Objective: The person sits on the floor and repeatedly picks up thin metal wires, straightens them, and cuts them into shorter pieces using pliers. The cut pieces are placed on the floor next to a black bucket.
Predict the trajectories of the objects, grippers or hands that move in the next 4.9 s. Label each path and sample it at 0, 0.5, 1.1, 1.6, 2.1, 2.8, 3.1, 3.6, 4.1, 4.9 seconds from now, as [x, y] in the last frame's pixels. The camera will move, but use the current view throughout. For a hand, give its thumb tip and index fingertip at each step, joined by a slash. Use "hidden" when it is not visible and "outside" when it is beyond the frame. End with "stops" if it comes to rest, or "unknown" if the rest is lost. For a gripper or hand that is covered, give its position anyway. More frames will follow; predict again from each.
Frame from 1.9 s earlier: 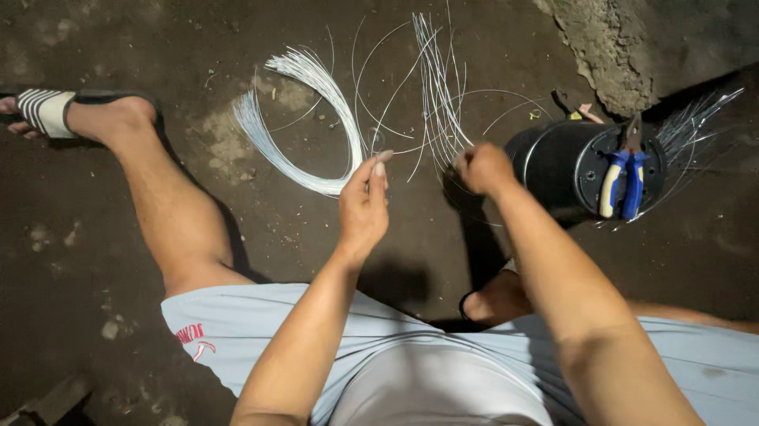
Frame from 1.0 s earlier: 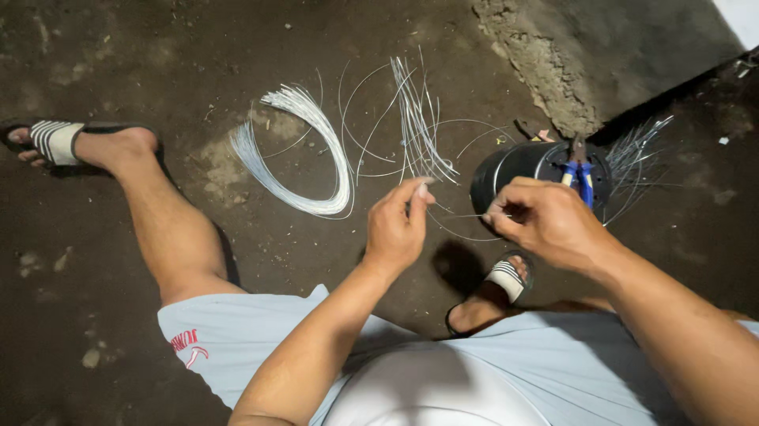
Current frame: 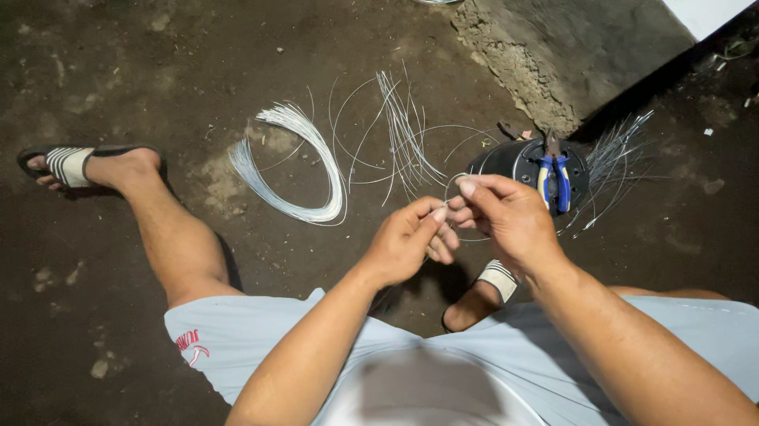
small bunch of looped thin wires: [447, 204] [456, 194] [476, 171] [418, 139] [412, 144] [436, 154] [451, 187] [457, 191] [453, 199] [442, 208]
left hand: [440, 212]/[456, 219] [438, 211]/[457, 214] [454, 192]/[473, 199] [416, 153]/[432, 142] [414, 149]/[430, 139] [409, 195]/[423, 205] [406, 231]/[419, 246] [403, 239]/[415, 234] [440, 214]/[447, 193] [434, 216]/[436, 208]
right hand: [472, 187]/[459, 184] [533, 126]/[529, 135] [563, 96]/[559, 104] [409, 268]/[417, 234] [407, 257]/[414, 237] [476, 171]/[466, 155] [503, 148]/[486, 141] [493, 168]/[487, 168] [463, 196]/[458, 198] [496, 194]/[481, 202]

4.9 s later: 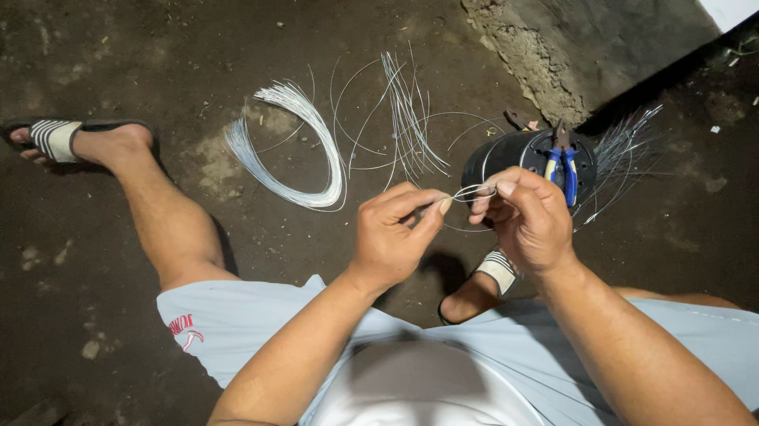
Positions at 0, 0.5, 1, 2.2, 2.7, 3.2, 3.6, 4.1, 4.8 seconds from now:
small bunch of looped thin wires: [451, 198] [441, 192] [443, 203] [450, 205] [455, 231] [442, 206] [453, 220] [443, 211] [446, 222]
left hand: [442, 207]/[445, 198] [436, 196]/[436, 194] [438, 206]/[436, 198] [442, 208]/[442, 201] [447, 240]/[453, 235] [433, 212]/[436, 201] [443, 225]/[445, 220] [438, 213]/[437, 208] [438, 230]/[439, 224]
right hand: [507, 186]/[490, 194] [468, 204]/[470, 191] [456, 229]/[453, 218] [463, 227]/[464, 216] [471, 220]/[465, 222] [450, 224]/[442, 227] [471, 213]/[471, 206] [451, 228]/[445, 232] [457, 225]/[461, 219]

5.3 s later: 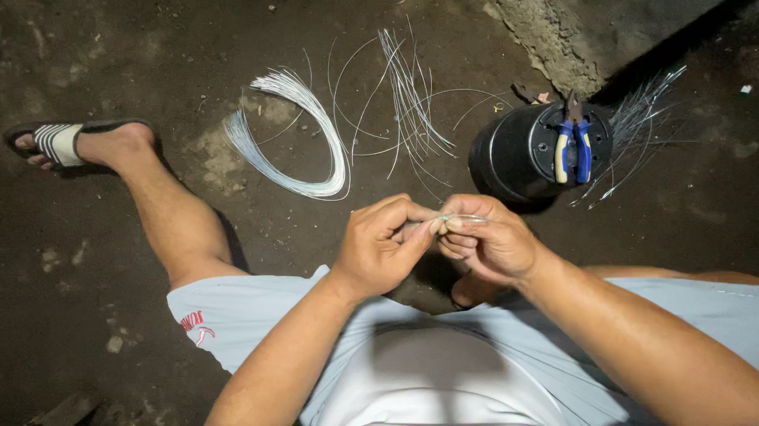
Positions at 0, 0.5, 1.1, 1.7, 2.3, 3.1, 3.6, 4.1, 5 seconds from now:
small bunch of looped thin wires: [439, 218] [441, 208] [429, 214] [442, 235] [438, 222] [401, 269] [405, 263] [356, 247] [433, 200]
left hand: [430, 225]/[433, 219] [423, 226]/[432, 210] [426, 222]/[426, 216] [431, 245]/[433, 235] [427, 231]/[427, 224] [424, 293]/[422, 289] [432, 290]/[418, 284] [407, 267]/[407, 261] [448, 226]/[443, 199]
right hand: [455, 220]/[445, 229] [451, 218]/[449, 227] [448, 225]/[451, 209] [451, 221]/[450, 239] [450, 228]/[450, 213] [460, 292]/[460, 285] [460, 283]/[464, 274] [455, 276]/[460, 271] [450, 204]/[433, 206]

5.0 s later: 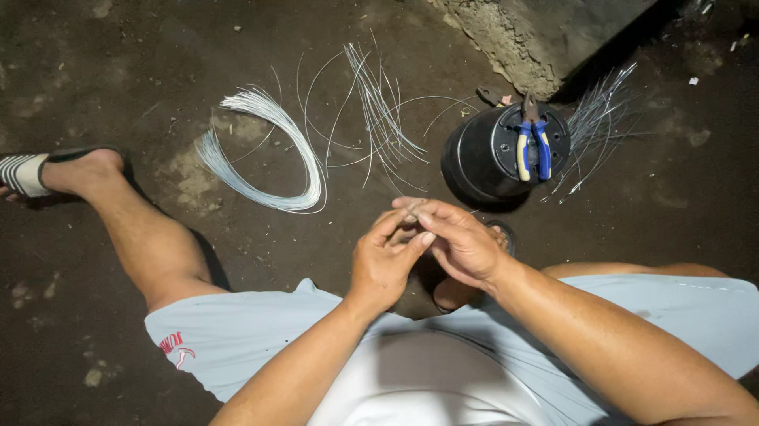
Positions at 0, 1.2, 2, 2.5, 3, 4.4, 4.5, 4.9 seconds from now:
blue and cream handled pliers: [533, 137] [505, 128] [392, 231] [395, 231] [393, 234] [398, 228] stops
small bunch of looped thin wires: [409, 213] [393, 126] [393, 140] [394, 139] [393, 141] [413, 128] stops
left hand: [426, 238]/[420, 211] [354, 214]/[355, 209] [360, 220]/[355, 212] [359, 218]/[360, 212] [362, 212]/[368, 216] [363, 222]/[358, 199] stops
right hand: [426, 216]/[410, 218] [502, 151]/[529, 137] [410, 251]/[421, 250] [411, 250]/[427, 251] [407, 253]/[404, 231] [415, 247]/[419, 242] [418, 249]/[420, 246] [415, 250]/[413, 236]

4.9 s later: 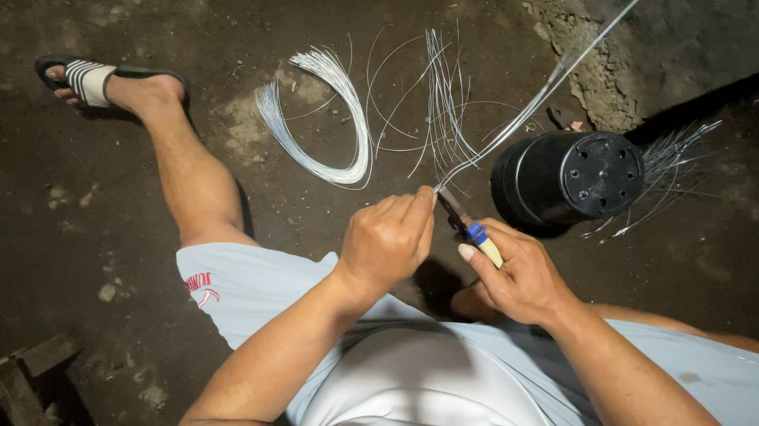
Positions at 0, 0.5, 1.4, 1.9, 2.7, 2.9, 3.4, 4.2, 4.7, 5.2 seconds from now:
blue and cream handled pliers: [472, 231] [472, 237] [473, 237] [471, 237] [494, 215] [571, 160] [603, 162] [603, 180] stops
small bunch of looped thin wires: [506, 130] [500, 128] [479, 142] [488, 130] [478, 129] [474, 127] [555, 153] [553, 147] hidden hidden
left hand: [429, 208]/[428, 192] [426, 204]/[431, 202] [427, 197]/[441, 211] [428, 197]/[443, 210] [431, 196]/[448, 207] [435, 201]/[450, 207] [455, 230]/[464, 219] [493, 233]/[501, 227] [495, 249]/[486, 229] [367, 205]/[365, 188]
right hand: [467, 252]/[465, 237] [465, 258]/[460, 254] [464, 255]/[458, 240] [460, 255]/[461, 243] [482, 228]/[486, 223] [560, 181]/[577, 181] [579, 178]/[611, 169] [508, 211]/[497, 212] unknown

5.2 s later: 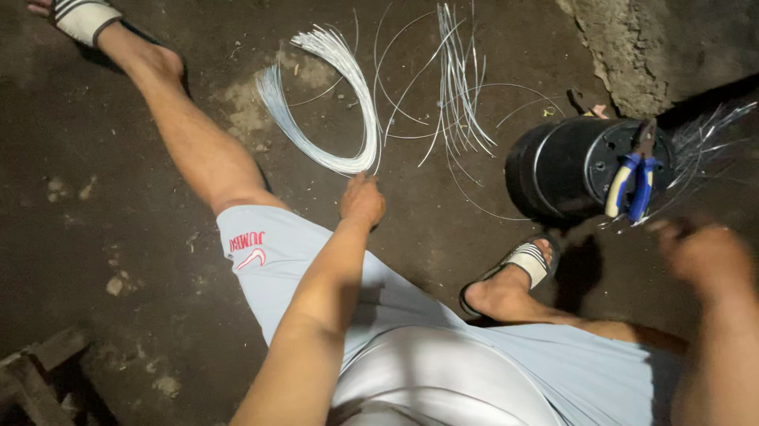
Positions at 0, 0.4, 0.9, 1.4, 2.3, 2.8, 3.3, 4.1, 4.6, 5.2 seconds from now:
single thin metal wire: [375, 170] [375, 177] [378, 200] [473, 252] [386, 190] [425, 199] [446, 198] [390, 232] [389, 230] [402, 258]
left hand: [377, 196]/[375, 178] [373, 196]/[373, 180] [401, 205]/[401, 204] [428, 278]/[440, 252] [330, 173]/[342, 160] [407, 192]/[413, 181] [438, 208]/[441, 197] [352, 151]/[369, 141] [316, 139]/[332, 132] [189, 162]/[217, 159]
right hand: [637, 241]/[686, 226] [579, 324]/[607, 298] [549, 285]/[565, 272] [492, 209]/[489, 188] [448, 249]/[446, 235] [442, 231]/[446, 204] [457, 203]/[456, 182] [399, 248]/[402, 237] [426, 258]/[426, 253] [507, 293]/[512, 288]

